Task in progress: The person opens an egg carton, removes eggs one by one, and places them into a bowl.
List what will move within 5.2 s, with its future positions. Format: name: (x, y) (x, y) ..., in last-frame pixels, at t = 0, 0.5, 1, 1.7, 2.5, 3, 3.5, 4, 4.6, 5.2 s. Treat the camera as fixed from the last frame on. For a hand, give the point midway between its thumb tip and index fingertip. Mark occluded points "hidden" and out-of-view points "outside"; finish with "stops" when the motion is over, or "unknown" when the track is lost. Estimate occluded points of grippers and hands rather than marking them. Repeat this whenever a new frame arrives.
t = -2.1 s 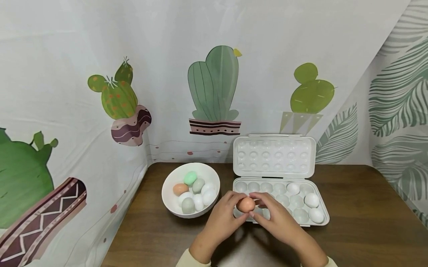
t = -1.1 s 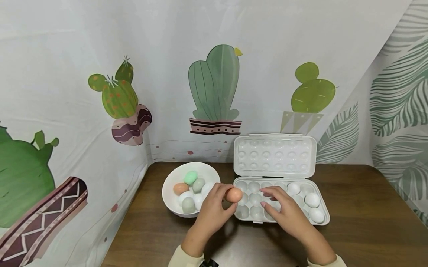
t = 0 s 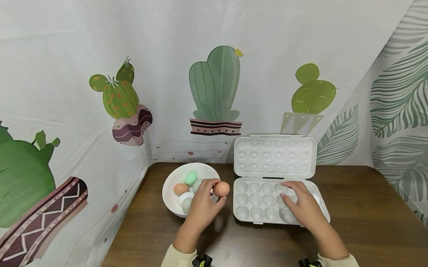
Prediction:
brown egg: (221, 189) (219, 188) (214, 186) (204, 183) (196, 183) (194, 185) (194, 186) stops
left hand: (218, 189) (216, 187) (212, 184) (202, 182) (193, 182) (191, 184) (190, 186) (189, 187) stops
right hand: (276, 188) (285, 187) (291, 190) (294, 191) (297, 194) (301, 196) stops

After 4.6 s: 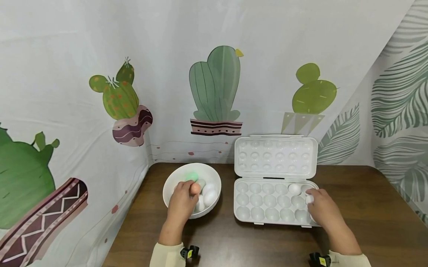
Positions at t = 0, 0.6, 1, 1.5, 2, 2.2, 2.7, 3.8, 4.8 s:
white egg: (310, 199) (310, 199) (311, 198) (311, 195) (307, 193) (305, 192) (301, 191) (285, 190) (271, 195)
left hand: (191, 188) (191, 189) (191, 189) (192, 188) (193, 187) (191, 185) (194, 183) (208, 185) (220, 190)
right hand: (303, 197) (303, 196) (303, 196) (304, 194) (300, 191) (298, 190) (293, 188) (277, 188) (263, 195)

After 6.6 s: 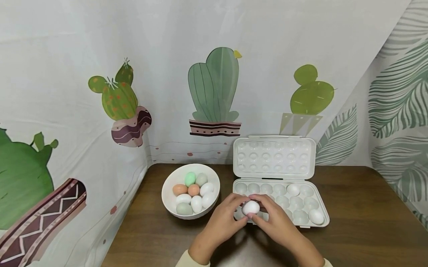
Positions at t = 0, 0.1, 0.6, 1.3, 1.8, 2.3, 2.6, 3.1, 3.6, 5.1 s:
white egg: (251, 208) (251, 208) (250, 209) (239, 200) (228, 195) (216, 189) (213, 188) (207, 188) (205, 190) (200, 192)
left hand: (245, 207) (245, 207) (245, 208) (236, 201) (225, 194) (214, 189) (210, 188) (204, 188) (201, 189) (195, 190)
right hand: (244, 205) (244, 205) (243, 204) (251, 201) (260, 198) (269, 193) (272, 192) (280, 194) (294, 204) (303, 211)

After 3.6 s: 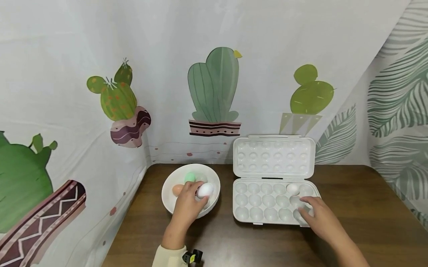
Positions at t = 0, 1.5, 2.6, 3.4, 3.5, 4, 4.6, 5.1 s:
white egg: hidden (313, 213) (313, 212) (310, 208) (309, 207) (298, 203) (281, 201) (272, 201)
left hand: (201, 189) (195, 191) (195, 188) (200, 184) (201, 185) (209, 187) (220, 191) (229, 196)
right hand: (294, 203) (303, 210) (303, 210) (298, 204) (297, 204) (287, 201) (271, 199) (261, 199)

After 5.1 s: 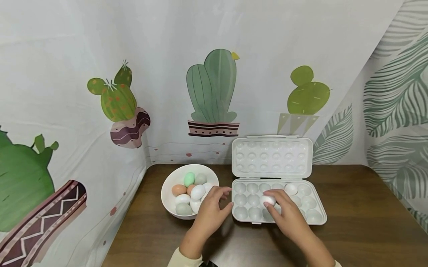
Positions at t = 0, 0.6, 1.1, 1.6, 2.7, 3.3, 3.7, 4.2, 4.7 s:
white egg: (269, 200) (253, 204) (245, 205) (244, 207) (230, 197) (219, 191) (209, 188) (200, 185) (193, 185)
left hand: (227, 196) (238, 203) (240, 205) (241, 206) (228, 196) (217, 190) (208, 187) (199, 184) (191, 182)
right hand: (260, 199) (245, 200) (238, 201) (237, 201) (249, 196) (262, 191) (268, 189) (274, 188) (278, 189)

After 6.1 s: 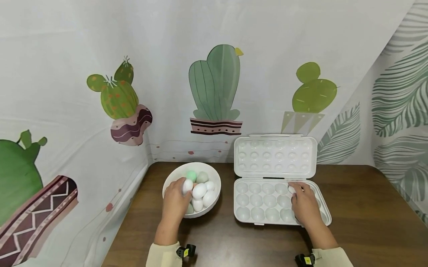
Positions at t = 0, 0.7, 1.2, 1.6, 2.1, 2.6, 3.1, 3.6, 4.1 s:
white egg: (292, 189) (293, 189) (293, 189) (294, 189) (293, 188) (293, 188) (291, 184) (284, 186) (271, 188)
left hand: (183, 184) (183, 185) (182, 186) (182, 185) (182, 184) (181, 184) (185, 178) (199, 180) (212, 182)
right hand: (287, 187) (287, 187) (288, 187) (288, 186) (288, 185) (289, 184) (286, 182) (277, 183) (266, 186)

